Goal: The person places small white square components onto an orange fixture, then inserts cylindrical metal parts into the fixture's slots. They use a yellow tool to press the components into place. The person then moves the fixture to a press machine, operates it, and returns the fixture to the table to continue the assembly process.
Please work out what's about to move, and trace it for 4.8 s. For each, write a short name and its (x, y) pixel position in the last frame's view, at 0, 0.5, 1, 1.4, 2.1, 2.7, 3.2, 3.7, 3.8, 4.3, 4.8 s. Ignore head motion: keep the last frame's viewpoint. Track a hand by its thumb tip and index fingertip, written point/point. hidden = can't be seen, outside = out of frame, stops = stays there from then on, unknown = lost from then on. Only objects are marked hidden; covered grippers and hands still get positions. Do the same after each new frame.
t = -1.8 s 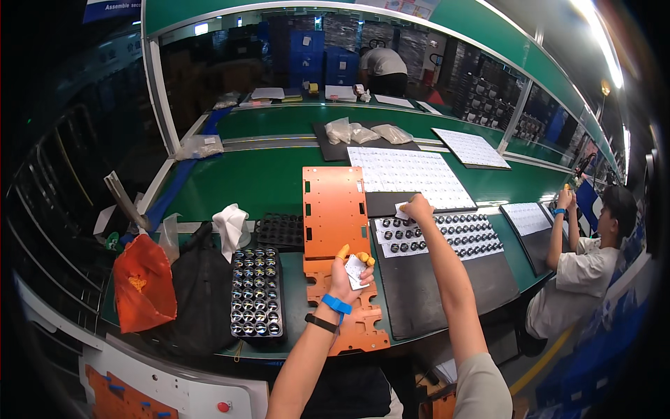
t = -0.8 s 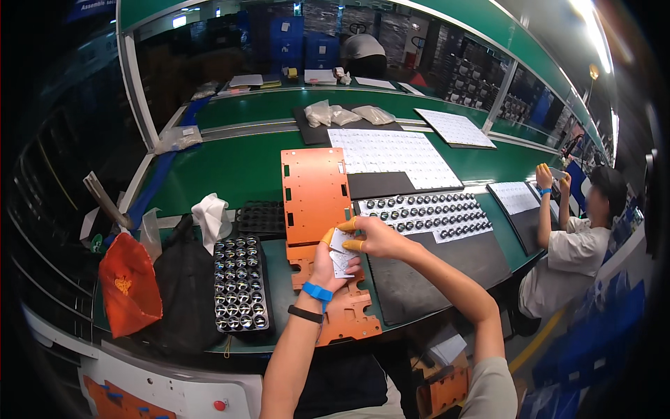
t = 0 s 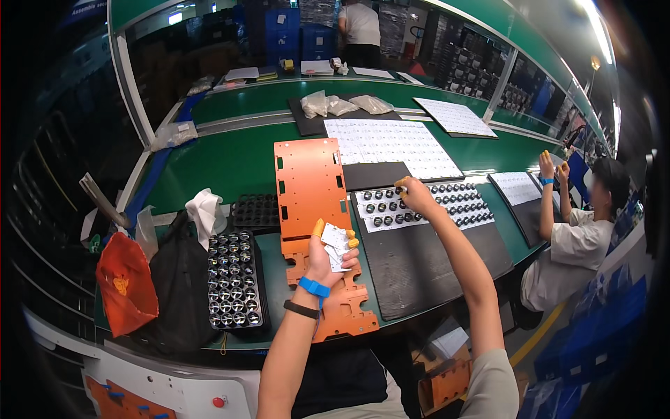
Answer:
stack of white square plates: (337, 252) (338, 252) (339, 252) (341, 251) (344, 249) (326, 282) (296, 329) (294, 336) (291, 337) (295, 347) (295, 350)
black cylindrical part: hidden hidden hidden hidden hidden hidden (255, 249) (263, 247) (267, 253) (307, 317) (302, 322)
black cylindrical part: (401, 190) (392, 193) (393, 190) (385, 193) hidden hidden hidden hidden hidden hidden hidden
left hand: (323, 219)/(350, 234) (324, 219)/(351, 234) (325, 219)/(352, 235) (325, 219)/(354, 234) (330, 218)/(359, 229) (302, 252)/(325, 251) (273, 301)/(295, 303) (274, 308)/(295, 292) (271, 311)/(291, 296) (280, 323)/(296, 302) (291, 333)/(292, 307)
right hand: (403, 193)/(397, 186) (393, 196)/(390, 188) (389, 194)/(388, 188) (383, 196)/(383, 189) (363, 189)/(366, 181) (267, 237)/(268, 228) (256, 256)/(263, 246) (261, 254)/(270, 244) (268, 263)/(274, 253) (316, 326)/(305, 308) (317, 328)/(306, 312)

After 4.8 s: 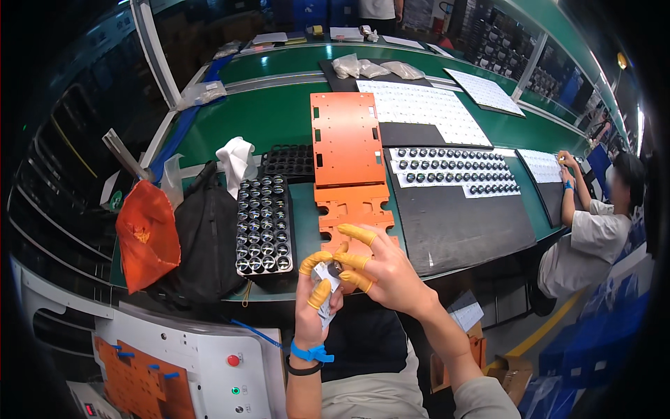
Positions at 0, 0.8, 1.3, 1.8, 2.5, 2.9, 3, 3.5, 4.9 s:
stack of white square plates: (325, 300) (328, 311) (354, 307) (362, 298) (341, 303) (323, 309) (323, 309) (317, 313) (333, 315)
white square plate: (326, 275) (330, 278) (364, 270) (387, 205) (384, 205) stops
white square plate: hidden hidden hidden hidden (335, 284) (319, 283) (319, 283) (317, 286) (331, 281)
black cylindrical part: (335, 269) (338, 273) (372, 261) hidden hidden hidden hidden hidden hidden
black cylindrical part: hidden hidden hidden hidden hidden hidden hidden (288, 185) (341, 285)
left hand: (323, 280)/(325, 254) (307, 275)/(338, 264) (340, 267)/(375, 267) (358, 263)/(390, 259) (331, 286)/(343, 274) (309, 278)/(339, 270) (309, 279)/(338, 269) (307, 285)/(335, 269) (332, 293)/(329, 261)
right hand: (349, 277)/(340, 257) (347, 293)/(338, 262) (368, 262)/(376, 246) (389, 195)/(401, 213) (391, 191)/(408, 207) (310, 195)/(315, 191) (296, 194)/(303, 187) (285, 190)/(297, 183) (353, 303)/(348, 277)

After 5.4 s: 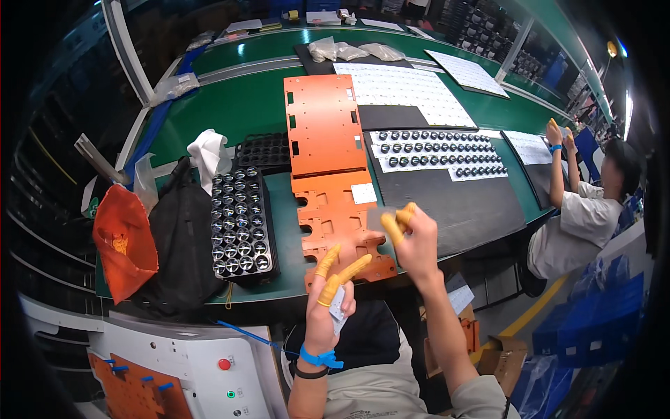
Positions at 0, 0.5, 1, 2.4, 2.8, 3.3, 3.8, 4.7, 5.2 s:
stack of white square plates: (336, 307) (330, 304) (309, 304) (297, 304) (303, 302) (317, 299) (315, 310) (310, 305) (301, 310)
black cylindrical part: hidden hidden hidden (261, 169) (283, 197) (341, 275) (334, 291) (330, 283) (326, 297)
left hand: (325, 275)/(339, 249) (314, 274)/(338, 258) (289, 287)/(302, 270) (290, 299)/(299, 279) (302, 298)/(306, 268) (306, 291)/(316, 261) (297, 289)/(317, 268) (286, 281)/(306, 266) (308, 303)/(306, 279)
right hand: (382, 225)/(390, 221) (372, 218)/(394, 231) (333, 303)/(325, 275) (259, 174)/(262, 162) (287, 203)/(284, 187) (346, 285)/(339, 261) (342, 301)/(335, 278) (336, 295)/(331, 271) (333, 306)/(329, 286)

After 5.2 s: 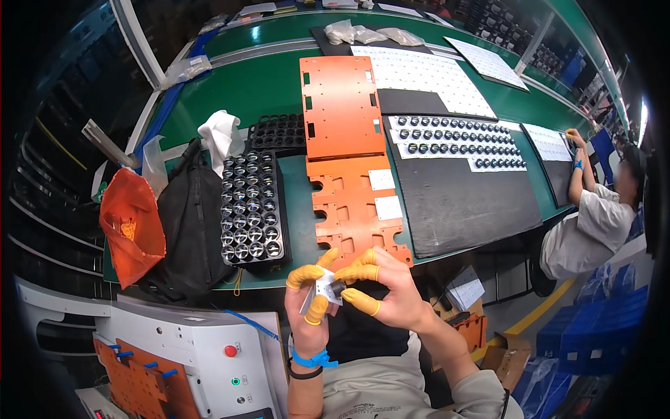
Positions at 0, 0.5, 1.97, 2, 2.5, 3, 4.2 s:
stack of white square plates: (312, 301) (319, 313) (347, 289) (344, 287) hidden hidden (326, 285)
white square plate: (328, 286) (329, 293) (374, 271) (381, 264) (398, 240) stops
black cylindrical part: (338, 287) (341, 296) (383, 270) (391, 263) hidden hidden hidden
left hand: (319, 294)/(318, 268) (355, 312)/(326, 286) (371, 283)/(350, 261) (364, 278)/(347, 257) (325, 269)/(329, 254) (326, 268)/(333, 264) (325, 304)/(323, 259)
right hand: (345, 297)/(342, 276) (349, 306)/(344, 283) (383, 274)/(389, 256) (391, 267)/(397, 251) (412, 242)/(415, 255) (401, 241)/(415, 255) (402, 239)/(408, 254)

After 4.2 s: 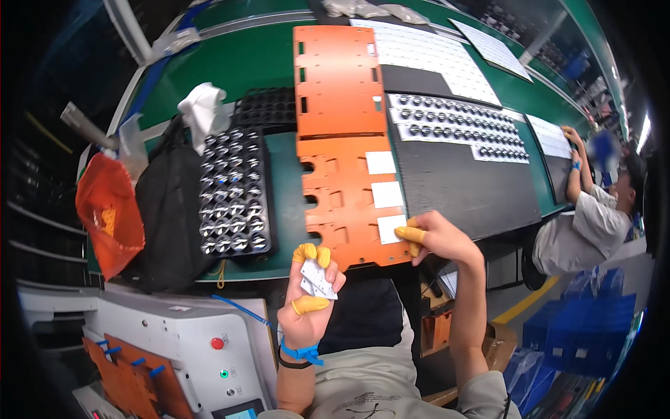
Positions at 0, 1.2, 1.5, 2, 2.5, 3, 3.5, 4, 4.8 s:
stack of white square plates: (317, 281) (284, 304) (294, 301) (306, 313) (324, 309) (340, 295) (319, 298) (311, 281) hidden
white square plate: hidden (279, 295) (293, 288) (326, 304) (346, 291) (365, 272) (353, 282) (340, 256) (318, 238)
black cylindrical part: hidden (271, 250) (312, 285) (338, 300) (354, 286) (353, 282) (352, 278) (340, 268) hidden
left hand: (316, 303)/(313, 252) (269, 298)/(291, 276) (288, 295)/(298, 260) (352, 320)/(320, 280) (359, 297)/(342, 266) (367, 286)/(345, 250) (342, 288)/(339, 272) (327, 258)/(319, 251) (307, 246)/(299, 244)
right hand: (399, 228)/(405, 244) (276, 262)/(283, 243) (318, 297)/(320, 277) (345, 309)/(339, 288) (362, 300)/(350, 276) (359, 279)/(369, 265) (348, 295)/(350, 265) (355, 273)/(357, 250) (359, 277)/(358, 257)

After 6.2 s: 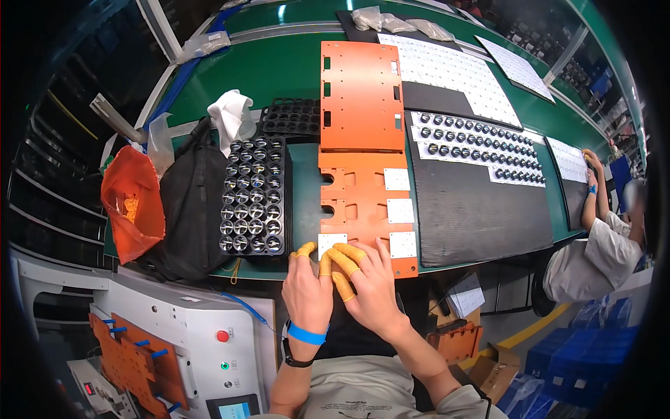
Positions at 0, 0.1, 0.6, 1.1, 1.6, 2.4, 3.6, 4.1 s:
stack of white square plates: hidden hidden (283, 299) (289, 311) (283, 318) (303, 320) (332, 305) (311, 258)
white square plate: hidden hidden hidden (294, 304) (299, 307) (314, 308) (367, 290) (339, 238)
black cylindrical part: hidden hidden (274, 235) (275, 224) (312, 311) (324, 310) (366, 285) hidden
left hand: (322, 259)/(313, 249) (322, 266)/(310, 255) (296, 309)/(292, 271) (290, 309)/(307, 283) (315, 331)/(302, 272) (338, 325)/(318, 275) (365, 293)/(358, 271) (333, 237)/(320, 239)
right hand: (337, 276)/(336, 254) (337, 275)/(336, 253) (273, 245)/(280, 224) (277, 237)/(289, 220) (320, 319)/(311, 297) (333, 325)/(325, 300) (370, 297)/(369, 273) (371, 271)/(382, 247)

